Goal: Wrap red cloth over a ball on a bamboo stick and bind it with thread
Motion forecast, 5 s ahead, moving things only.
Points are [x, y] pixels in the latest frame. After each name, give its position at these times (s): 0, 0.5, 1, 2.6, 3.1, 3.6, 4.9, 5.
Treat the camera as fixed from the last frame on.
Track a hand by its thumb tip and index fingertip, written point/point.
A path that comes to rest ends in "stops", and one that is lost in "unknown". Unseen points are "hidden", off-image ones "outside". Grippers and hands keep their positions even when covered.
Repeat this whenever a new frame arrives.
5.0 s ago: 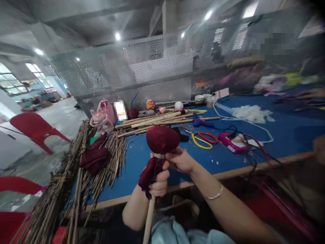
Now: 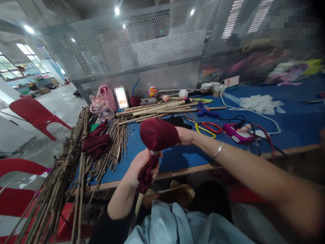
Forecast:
red cloth-wrapped ball on bamboo stick: [155, 148] [155, 147] [155, 145] hidden hidden [142, 156] [161, 173] [156, 160]
white thread: hidden [166, 126] [157, 146] [155, 128] [160, 81] [186, 137] [177, 128] [176, 133]

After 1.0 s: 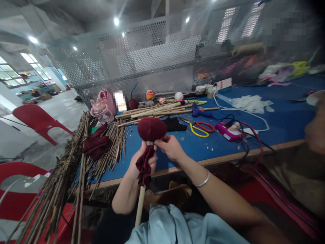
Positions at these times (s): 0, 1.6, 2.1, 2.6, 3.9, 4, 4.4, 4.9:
red cloth-wrapped ball on bamboo stick: [150, 142] hidden hidden [138, 152] [157, 168] [152, 156] [153, 158] [162, 171]
white thread: [152, 143] [153, 129] [155, 85] [177, 133] [170, 126] [169, 131] [166, 131] [169, 131]
right hand: [154, 142]/[159, 144] [149, 77]/[149, 83] outside [190, 133]/[185, 132] [154, 153]/[158, 152] [161, 156]/[161, 151] [173, 138]/[179, 154] [157, 140]/[164, 151]

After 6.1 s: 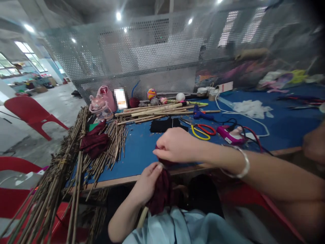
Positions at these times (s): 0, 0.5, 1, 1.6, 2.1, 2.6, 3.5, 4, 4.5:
red cloth-wrapped ball on bamboo stick: [162, 172] [153, 156] [156, 150] [159, 143] [158, 143] [168, 157] [157, 151] [156, 150] [154, 150]
white thread: [172, 124] [175, 140] [173, 125] [175, 126] [178, 124] [176, 127] [175, 136] [175, 136] [173, 131]
left hand: [163, 164]/[168, 165] [150, 157]/[154, 154] [151, 150]/[158, 155] [166, 152]/[161, 152] [164, 146]/[161, 148] [167, 157]/[171, 152] [158, 152]/[157, 156] [156, 151]/[158, 151] [154, 150]/[156, 146]
right hand: [155, 151]/[168, 153] [168, 155]/[172, 163] [165, 147]/[166, 131] [164, 143]/[161, 132] [168, 143]/[166, 134] [164, 143]/[165, 143] [170, 154]/[175, 154] [166, 163]/[166, 162] [203, 115]/[202, 112]

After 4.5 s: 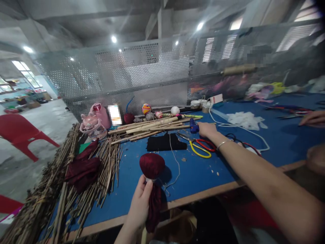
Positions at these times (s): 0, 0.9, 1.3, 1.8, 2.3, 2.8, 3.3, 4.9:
red cloth-wrapped ball on bamboo stick: [152, 177] [153, 176] [152, 176] [153, 175] [152, 178] [152, 177] [146, 179] [167, 196]
white thread: [177, 166] [177, 166] [177, 166] [177, 166] [177, 166] [177, 166] [179, 167] [175, 152]
blue hot glue gun: [195, 127] [180, 184] [180, 184] [181, 184] [204, 126] [194, 132] stops
left hand: [151, 179]/[154, 172] [154, 180]/[154, 173] [154, 180]/[155, 173] [154, 180]/[155, 173] [154, 180]/[155, 173] [154, 180]/[156, 174] [148, 183]/[150, 179] [166, 196]/[174, 199]
right hand: [200, 130]/[199, 126] [185, 187]/[177, 176] [185, 189]/[178, 178] [186, 188]/[178, 177] [203, 133]/[203, 122] [174, 147]/[173, 136] [177, 177]/[196, 189] [164, 175]/[172, 176]

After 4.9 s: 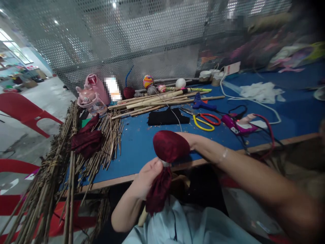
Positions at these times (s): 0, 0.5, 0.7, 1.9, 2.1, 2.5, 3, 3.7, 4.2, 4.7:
red cloth-wrapped ball on bamboo stick: [166, 161] [147, 150] [146, 149] [148, 147] [148, 146] [149, 145] [153, 142] [151, 143] [148, 140] [153, 141]
white thread: [178, 121] [174, 122] [161, 137] [171, 128] [169, 131] [161, 117] [164, 122] [166, 123] [167, 122] [162, 114]
left hand: [165, 160]/[172, 163] [144, 150]/[149, 155] [142, 150]/[148, 154] [147, 149]/[152, 153] [146, 147]/[152, 150] [143, 143]/[154, 152] [144, 144]/[145, 141] [153, 150]/[148, 147] [147, 153]/[144, 145] [151, 151]/[153, 158]
right hand: [164, 144]/[173, 146] [166, 147]/[187, 155] [186, 146]/[196, 161] [169, 146]/[190, 157] [168, 143]/[187, 150] [157, 140]/[159, 134] [163, 139]/[161, 129] [160, 140]/[161, 133] [163, 139]/[163, 132] [163, 139]/[163, 124]

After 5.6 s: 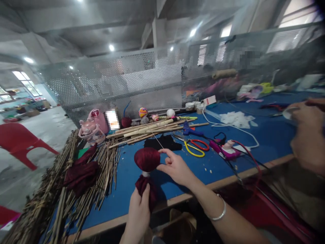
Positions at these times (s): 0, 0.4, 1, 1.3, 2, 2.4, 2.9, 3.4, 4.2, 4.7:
red cloth-wrapped ball on bamboo stick: [146, 171] [143, 171] [136, 170] [144, 168] [145, 167] [136, 167] [138, 169] stops
white thread: [160, 144] [157, 144] [154, 149] [156, 148] [156, 144] [157, 154] [155, 163] [155, 164] [155, 154] [155, 154]
blue hot glue gun: [189, 131] [189, 131] [189, 131] [189, 131] [189, 131] [189, 131] [189, 131] [189, 131] [188, 130] [181, 147]
right hand: [157, 166]/[157, 157] [156, 168]/[160, 170] [148, 169]/[152, 174] [151, 165]/[152, 147] [152, 164]/[151, 149] [150, 170]/[155, 178] [151, 182]/[155, 190] [150, 183]/[154, 192] [194, 134]/[192, 130] [177, 153]/[175, 144]

